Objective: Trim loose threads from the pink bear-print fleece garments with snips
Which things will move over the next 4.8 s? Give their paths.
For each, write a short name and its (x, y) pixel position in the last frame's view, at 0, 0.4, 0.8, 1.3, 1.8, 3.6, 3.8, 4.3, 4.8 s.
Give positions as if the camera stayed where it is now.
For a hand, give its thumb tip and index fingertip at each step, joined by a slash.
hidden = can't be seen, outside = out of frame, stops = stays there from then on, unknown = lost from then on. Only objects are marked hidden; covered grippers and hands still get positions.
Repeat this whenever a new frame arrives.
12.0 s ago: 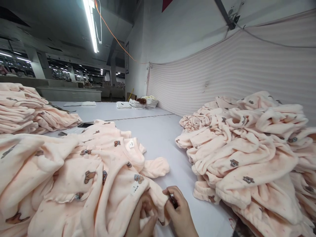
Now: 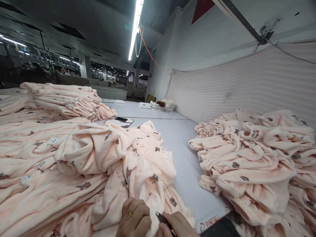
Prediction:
black thread snips: hidden hidden (184, 184) (181, 175) (179, 167) (163, 157) (162, 161) (160, 166) (148, 169)
pink bear-print fleece garment: (154, 158) (154, 158) (150, 173) (152, 170) (154, 166) hidden hidden hidden hidden

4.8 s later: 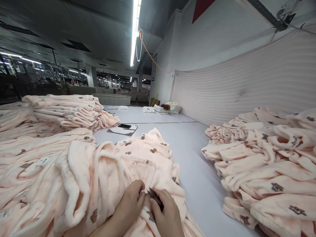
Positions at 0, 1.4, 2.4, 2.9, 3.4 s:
black thread snips: (155, 197) (184, 196) (196, 207) (188, 202) (163, 183)
pink bear-print fleece garment: (153, 179) (154, 175) (157, 190) (152, 194) (128, 198)
left hand: (141, 191)/(143, 194) (169, 202)/(170, 185) (172, 214)/(170, 215) (160, 210)/(166, 215) (158, 210)/(159, 202)
right hand: (155, 198)/(151, 192) (176, 190)/(173, 184) (190, 204)/(187, 194) (183, 198)/(177, 192) (161, 179)/(158, 176)

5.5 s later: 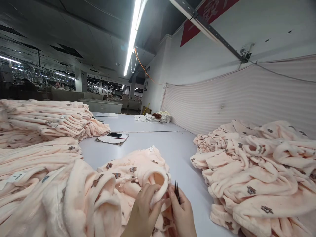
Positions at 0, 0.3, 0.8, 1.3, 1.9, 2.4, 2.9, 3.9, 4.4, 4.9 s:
black thread snips: (177, 192) (183, 192) (191, 196) (159, 210) (169, 167) (178, 188) (178, 179) (194, 208) (188, 210) (195, 222)
pink bear-print fleece garment: (143, 183) (145, 187) (145, 219) hidden hidden hidden hidden hidden hidden hidden
pink bear-print fleece garment: hidden hidden (140, 170) (139, 179) (140, 178) (140, 177) (142, 178) (145, 184) (147, 191) (145, 189)
left hand: (159, 199)/(163, 189) (156, 219)/(164, 218) outside/(170, 232) (153, 201)/(154, 194) (154, 213)/(154, 206) (162, 184)/(164, 173) (164, 194)/(165, 189) (167, 203)/(173, 206) (176, 215)/(179, 202) (171, 209)/(178, 206)
right hand: (169, 188)/(167, 188) (173, 190)/(173, 188) (181, 190)/(181, 187) (153, 206)/(148, 206) (166, 164)/(166, 163) (173, 180)/(169, 187) (172, 175)/(172, 183) (184, 199)/(180, 191) (184, 205)/(180, 206) (187, 217)/(183, 214)

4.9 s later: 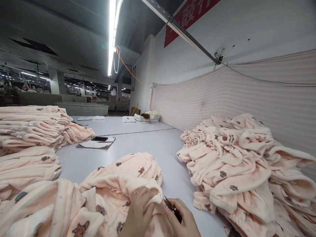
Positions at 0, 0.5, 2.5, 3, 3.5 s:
black thread snips: (173, 209) (171, 206) (188, 198) (173, 236) outside
pink bear-print fleece garment: hidden hidden (133, 225) (123, 225) outside
right hand: (166, 207)/(163, 204) (166, 205)/(162, 206) (183, 197)/(179, 197) (171, 233)/(162, 223) outside

